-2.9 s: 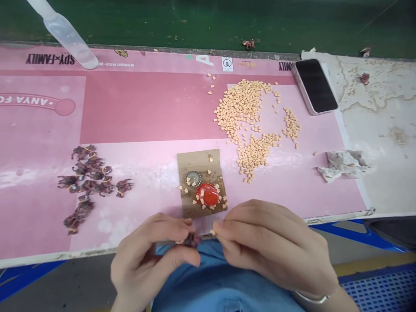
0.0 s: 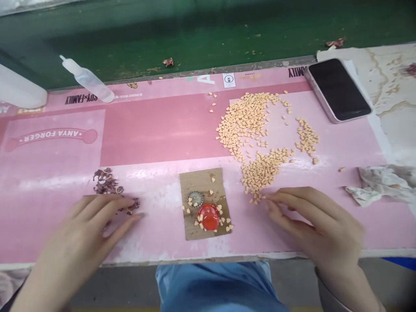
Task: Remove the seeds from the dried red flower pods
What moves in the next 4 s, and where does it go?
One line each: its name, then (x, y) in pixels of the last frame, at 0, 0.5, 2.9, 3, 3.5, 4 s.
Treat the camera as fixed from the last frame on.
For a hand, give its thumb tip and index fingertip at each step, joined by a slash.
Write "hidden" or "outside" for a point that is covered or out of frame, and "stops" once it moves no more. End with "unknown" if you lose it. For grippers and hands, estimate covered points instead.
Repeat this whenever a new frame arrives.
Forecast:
dried red flower pod: hidden hidden (218, 279) (219, 277) (205, 268) (168, 99)
small beige seed: hidden (219, 220) (227, 277) (228, 274) hidden hidden
left hand: (135, 214)/(134, 203) (148, 219)/(157, 212) (215, 275)/(191, 271) (213, 271)/(192, 269) (203, 264)/(174, 273) (157, 99)/(144, 96)
right hand: (267, 195)/(265, 201) (227, 214)/(220, 226) (224, 266)/(216, 269) (232, 260)/(226, 273) (227, 274)/(207, 265) (293, 192)/(283, 189)

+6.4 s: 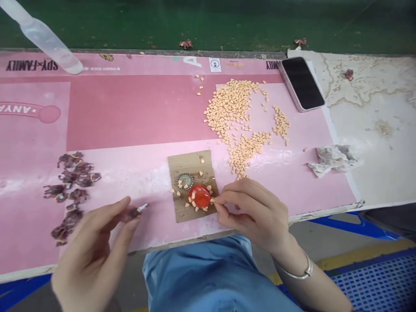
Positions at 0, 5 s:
dried red flower pod: (135, 211) (262, 43)
right hand: (221, 194)/(216, 206) (259, 193)/(252, 194)

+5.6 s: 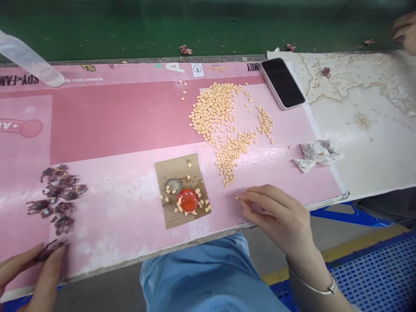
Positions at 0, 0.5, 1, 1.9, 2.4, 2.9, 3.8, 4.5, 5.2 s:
dried red flower pod: hidden (133, 238) (166, 240) (182, 242) (98, 21) (166, 49) stops
dried red flower pod: hidden hidden hidden hidden hidden hidden hidden (85, 203) (127, 233)
small beige seed: (237, 198) (196, 202) (198, 213) (180, 234) hidden hidden hidden hidden hidden
right hand: (244, 195)/(236, 202) (204, 198)/(197, 207) (207, 205)/(195, 220) (192, 239)/(172, 239) unknown

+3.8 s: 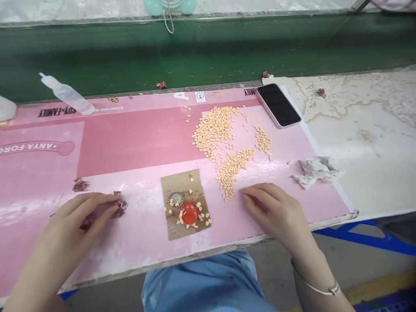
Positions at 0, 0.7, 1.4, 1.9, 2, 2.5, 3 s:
dried red flower pod: hidden (102, 211) (135, 239) (163, 255) (164, 256) (172, 245) (149, 126)
small beige seed: hidden hidden (197, 216) (188, 247) (183, 250) (178, 240) hidden
left hand: (110, 206)/(114, 202) (107, 218)/(105, 202) (126, 234)/(138, 232) (156, 240)/(165, 241) (158, 241)/(166, 242) (165, 236)/(171, 234) (143, 115)/(145, 122)
right hand: (246, 193)/(239, 194) (237, 192)/(233, 197) (205, 211)/(197, 222) (197, 231)/(186, 252) (191, 236)/(181, 256) (187, 243)/(172, 242) (247, 204)/(232, 199)

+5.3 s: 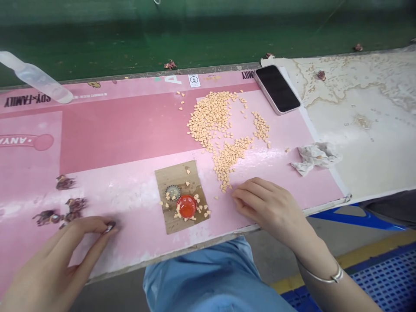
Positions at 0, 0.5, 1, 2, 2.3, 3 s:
dried red flower pod: hidden hidden (118, 242) (152, 240) (150, 233) (165, 248)
small beige seed: hidden hidden (216, 213) (195, 207) (194, 205) (183, 246)
right hand: (237, 192)/(235, 202) (222, 197)/(214, 197) (218, 209)/(217, 217) (202, 202)/(197, 210) (201, 203)/(195, 210) (191, 235)/(179, 247)

